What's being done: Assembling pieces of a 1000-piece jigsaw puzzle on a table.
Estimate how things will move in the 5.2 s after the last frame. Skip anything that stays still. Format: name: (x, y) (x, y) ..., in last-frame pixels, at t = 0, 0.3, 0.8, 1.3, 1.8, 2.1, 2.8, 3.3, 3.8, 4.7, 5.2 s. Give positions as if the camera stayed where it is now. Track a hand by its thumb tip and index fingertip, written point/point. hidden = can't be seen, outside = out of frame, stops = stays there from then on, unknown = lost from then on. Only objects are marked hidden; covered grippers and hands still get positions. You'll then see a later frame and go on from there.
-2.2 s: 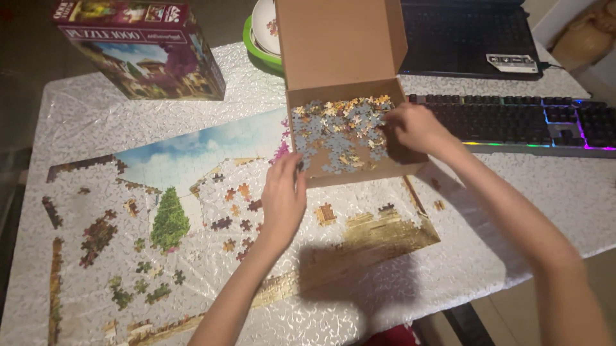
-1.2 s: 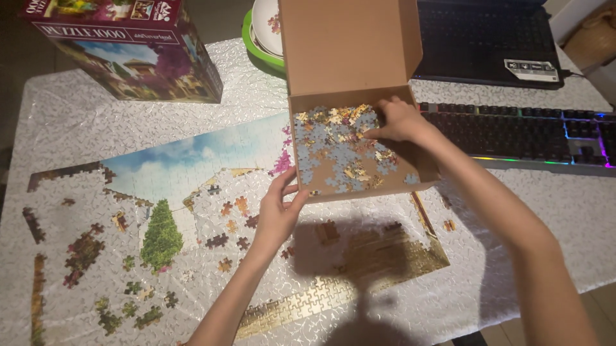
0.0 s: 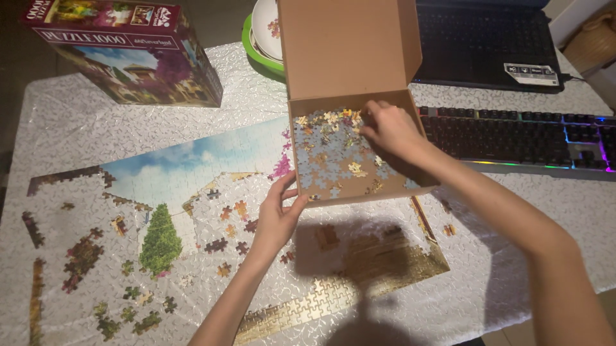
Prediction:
pile of loose puzzle pieces: (341, 150) (342, 144) (340, 147) (347, 139) (348, 146) (352, 146) (354, 145) (353, 149) (352, 163) stops
tan and brown puzzle piece: hidden hidden hidden hidden hidden hidden hidden (369, 141) (368, 147) (281, 253) (287, 255)
left hand: (306, 196)/(293, 171) (305, 196)/(292, 171) (306, 196)/(293, 171) (305, 197)/(293, 171) (306, 196)/(293, 172) (307, 197)/(293, 171) (307, 196)/(293, 171) (306, 197)/(293, 171) (307, 198)/(294, 172) (255, 261)/(256, 250) (289, 292)/(283, 284)
right hand: (360, 134)/(364, 120) (359, 167)/(355, 157) (362, 146)/(365, 145) (324, 197)/(311, 200) (341, 147)/(335, 137) (372, 139)/(371, 133) (369, 138)/(367, 132) (377, 139)/(374, 136) (372, 145)/(370, 143) (287, 251)/(286, 249) (294, 255)/(289, 248)

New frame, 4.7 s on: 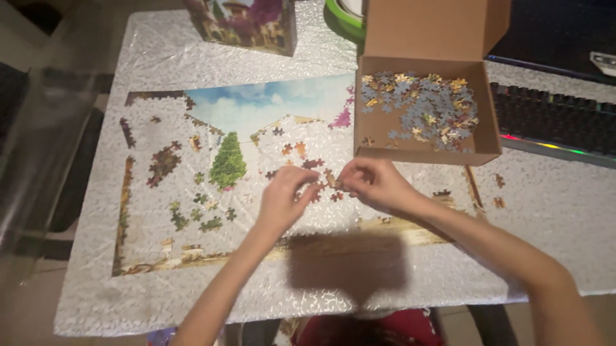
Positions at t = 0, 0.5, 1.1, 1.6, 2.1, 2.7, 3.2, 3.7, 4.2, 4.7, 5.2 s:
tan and brown puzzle piece: (338, 184) (341, 189) (339, 193) (338, 192) (338, 190) (338, 192) (339, 191) (334, 196) (329, 191) (335, 182) (327, 180)
left hand: (314, 186)/(316, 177) (340, 218)/(337, 210) (293, 197)/(295, 180) (295, 196)/(298, 185) (280, 187)/(284, 176) (314, 207)/(305, 181) (314, 201)/(308, 183) (329, 206)/(333, 201) (321, 196)/(325, 190) (276, 167)/(279, 155) (302, 179)/(301, 171)
right hand: (344, 182)/(343, 182) (348, 190)/(343, 184) (342, 201)/(340, 188) (341, 200)/(336, 190) (343, 199)/(339, 183) (339, 201)/(340, 190) (343, 192)/(340, 186) (338, 199)/(336, 196) (333, 200)/(329, 192) (339, 182)/(337, 179) (330, 178)/(329, 180)

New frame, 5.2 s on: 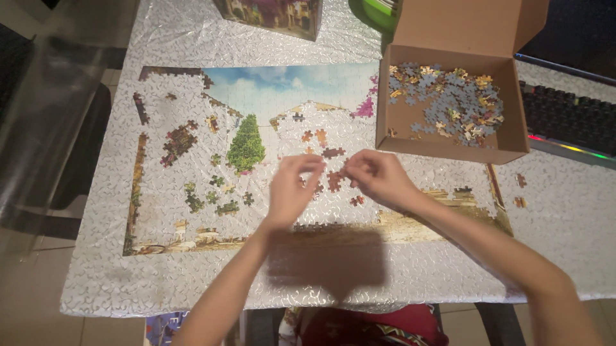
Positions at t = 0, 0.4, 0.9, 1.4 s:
left hand: (321, 169)/(320, 161) (336, 196)/(329, 167) stops

